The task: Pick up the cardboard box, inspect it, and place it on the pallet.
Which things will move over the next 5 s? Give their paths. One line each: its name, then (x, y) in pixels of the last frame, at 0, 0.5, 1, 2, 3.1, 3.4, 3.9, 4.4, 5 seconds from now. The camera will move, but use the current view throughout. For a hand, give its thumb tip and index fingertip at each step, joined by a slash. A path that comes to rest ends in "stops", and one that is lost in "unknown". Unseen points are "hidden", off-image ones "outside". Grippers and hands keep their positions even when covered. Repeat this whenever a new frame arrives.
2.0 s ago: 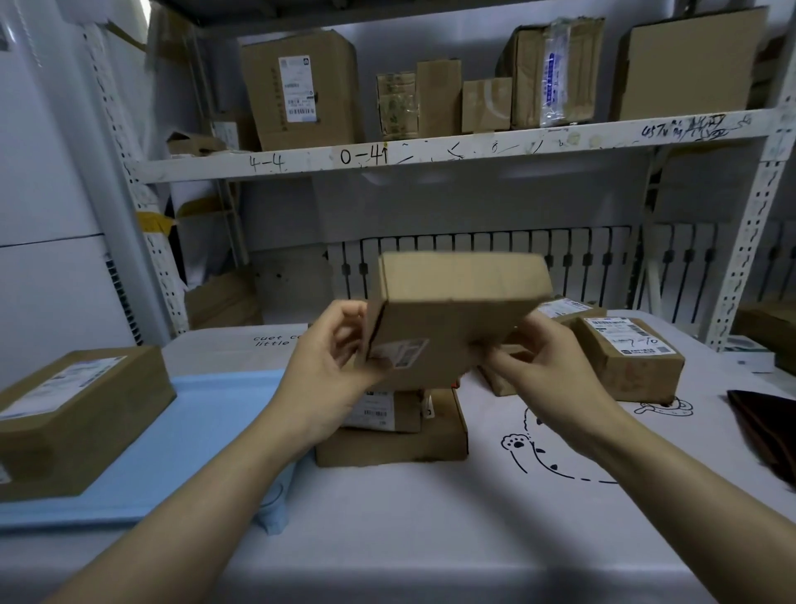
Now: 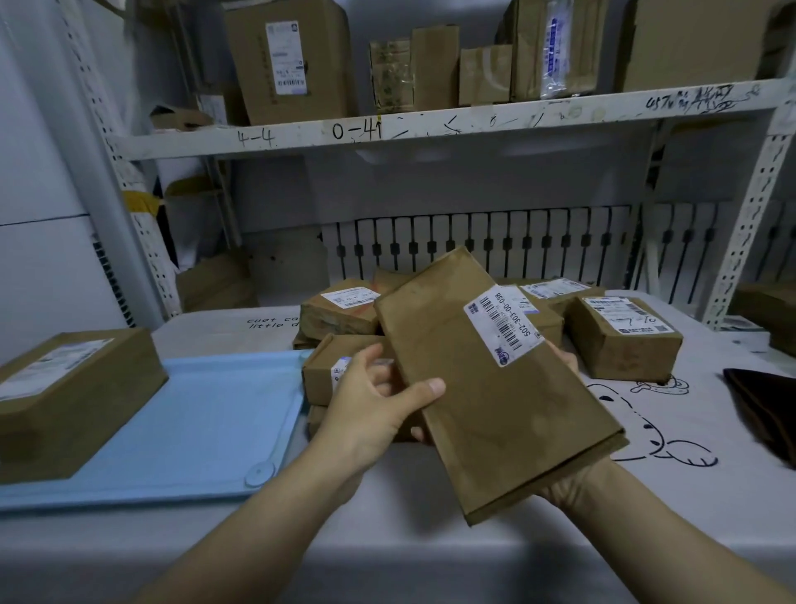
flat cardboard mailer box: (495, 380) (489, 368) (377, 352) (262, 404) (237, 415) (221, 413) (164, 409) stops
cardboard box with black heart logo: (537, 319) (537, 319) (537, 319) (537, 319) (537, 319) (537, 319) (537, 319) (537, 319) (519, 343)
left hand: (441, 388)/(397, 344) (437, 378)/(390, 326) (353, 346)/(355, 330) (127, 416)/(138, 409) (107, 417)/(124, 407) (139, 382)/(147, 369) (386, 376)/(394, 367) (500, 344)/(505, 352) (500, 317)/(506, 330)

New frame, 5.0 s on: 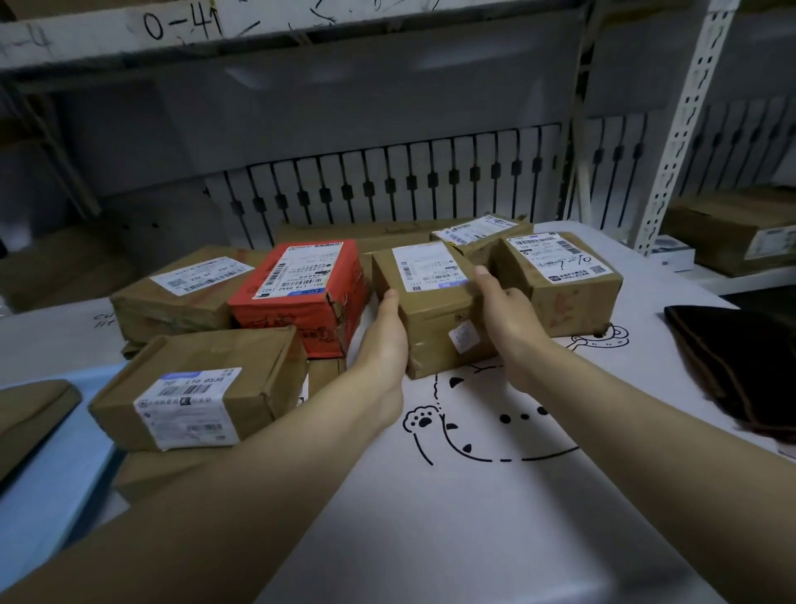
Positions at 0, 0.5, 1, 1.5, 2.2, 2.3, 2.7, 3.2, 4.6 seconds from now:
cardboard box with black heart logo: (435, 305) (445, 353) (437, 364) (414, 387) (389, 375) (389, 371) (388, 380) (387, 393) (379, 415)
left hand: (396, 282)/(412, 295) (397, 330)/(423, 355) (400, 362)/(397, 378) (373, 487)/(345, 347) (340, 490)/(279, 264) (335, 479)/(278, 265) (290, 502)/(259, 316) (257, 557)/(238, 328) (283, 573)/(280, 347)
right hand: (480, 264)/(483, 290) (475, 320)/(483, 343) (497, 366)/(476, 367) (473, 505)/(446, 357) (457, 480)/(450, 315) (455, 473)/(449, 308) (447, 468)/(468, 268) (461, 510)/(459, 322) (408, 565)/(395, 389)

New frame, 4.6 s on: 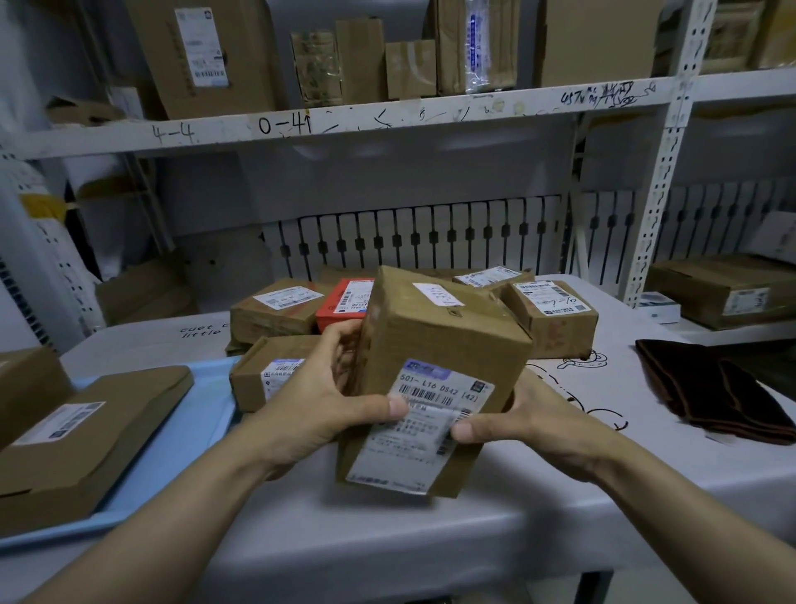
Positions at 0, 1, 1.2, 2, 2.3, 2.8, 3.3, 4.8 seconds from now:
cardboard box with black heart logo: (430, 380) (423, 369) (420, 373) (412, 384) (409, 392) (402, 384) (406, 381) (418, 365)
left hand: (401, 420)/(381, 329) (418, 429)/(390, 281) (401, 434)/(379, 310) (361, 441)/(337, 335) (378, 439)/(341, 303) (391, 430)/(367, 315) (379, 427)/(356, 330) (347, 319)/(370, 338)
right hand: (455, 441)/(443, 360) (450, 429)/(436, 300) (445, 438)/(441, 298) (471, 426)/(460, 328) (462, 430)/(455, 326) (440, 421)/(452, 286) (440, 425)/(435, 334) (435, 337)/(423, 344)

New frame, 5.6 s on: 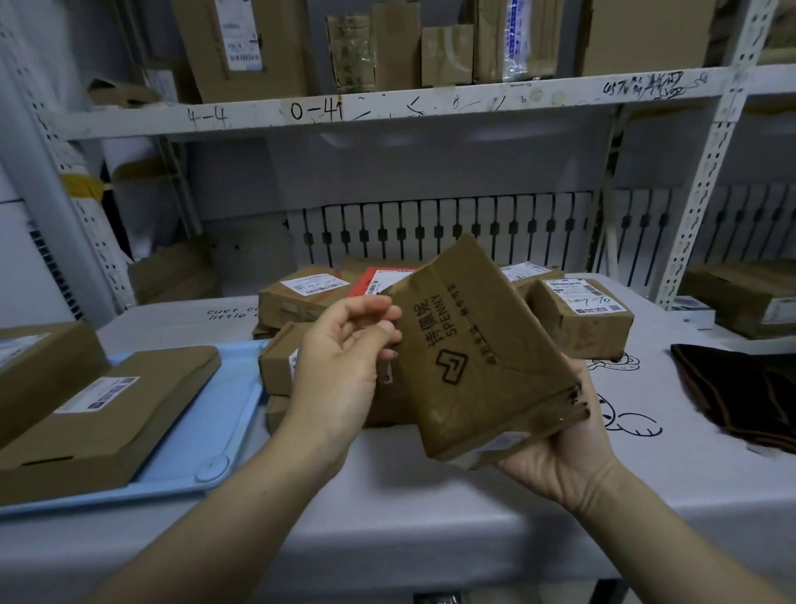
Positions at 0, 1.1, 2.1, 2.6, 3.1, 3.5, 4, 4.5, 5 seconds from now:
cardboard box with black heart logo: (479, 355) (383, 317) (168, 341) (143, 346) (0, 326) outside (26, 312) stops
left hand: (386, 326)/(395, 302) (301, 322)/(337, 309) outside/(22, 414) outside/(25, 397) outside outside outside (284, 343)/(273, 329) (409, 329)/(407, 315)
right hand: (537, 347)/(477, 341) (399, 308)/(387, 304) (119, 315)/(141, 345) (92, 306)/(126, 339) outside outside (39, 327)/(53, 357) (338, 355)/(327, 366) (483, 338)/(486, 345)

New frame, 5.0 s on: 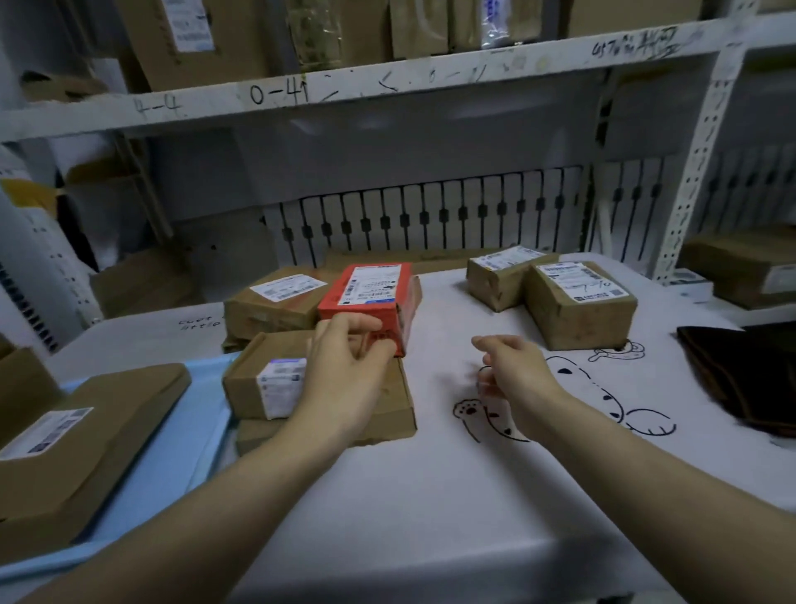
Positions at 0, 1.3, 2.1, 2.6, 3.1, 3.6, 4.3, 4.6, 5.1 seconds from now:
small cardboard box with red print: (580, 303) (535, 340) (495, 348) (474, 383) (455, 370) (460, 367) (445, 377) (439, 379) (430, 386)
left hand: (388, 338)/(385, 321) (490, 311)/(519, 349) (489, 363)/(467, 361) (456, 430)/(426, 349) (433, 457)/(405, 345) (438, 432)/(385, 296) (422, 448)/(384, 310) (394, 451)/(366, 335) (405, 452)/(366, 298)
right hand: (474, 338)/(477, 343) (555, 330)/(555, 341) (527, 353)/(500, 345) (503, 436)/(480, 347) (491, 440)/(472, 334) (502, 438)/(491, 315) (476, 446)/(479, 280) (487, 446)/(481, 315) (486, 447)/(479, 339)

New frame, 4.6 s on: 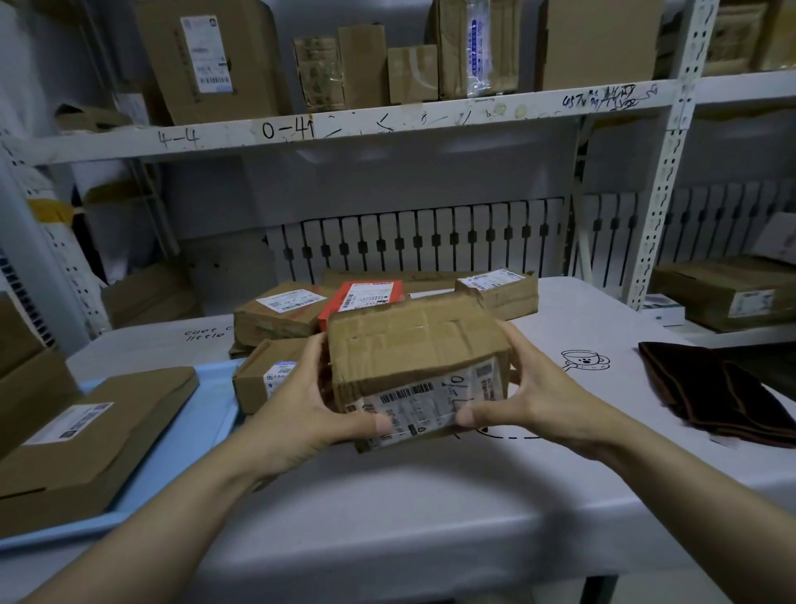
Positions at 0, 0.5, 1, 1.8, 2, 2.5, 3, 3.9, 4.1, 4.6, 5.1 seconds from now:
small cardboard box with red print: (420, 370) (413, 374) (419, 384) (411, 387) (410, 387) (413, 396) (406, 401) (405, 396) (400, 389) (410, 376) (409, 389)
left hand: (383, 432)/(362, 336) (392, 428)/(363, 304) (414, 426)/(395, 309) (382, 442)/(366, 344) (382, 444)/(365, 344) (409, 443)/(389, 319) (363, 444)/(346, 347) (393, 446)/(381, 334) (377, 446)/(362, 341) (385, 447)/(359, 338) (377, 408)/(380, 352)
right hand: (459, 427)/(458, 321) (460, 430)/(456, 341) (453, 427)/(446, 315) (443, 434)/(437, 339) (443, 433)/(435, 339) (432, 446)/(412, 329) (449, 443)/(443, 340) (433, 436)/(429, 312) (438, 429)/(450, 302) (447, 428)/(437, 327) (466, 347)/(438, 360)

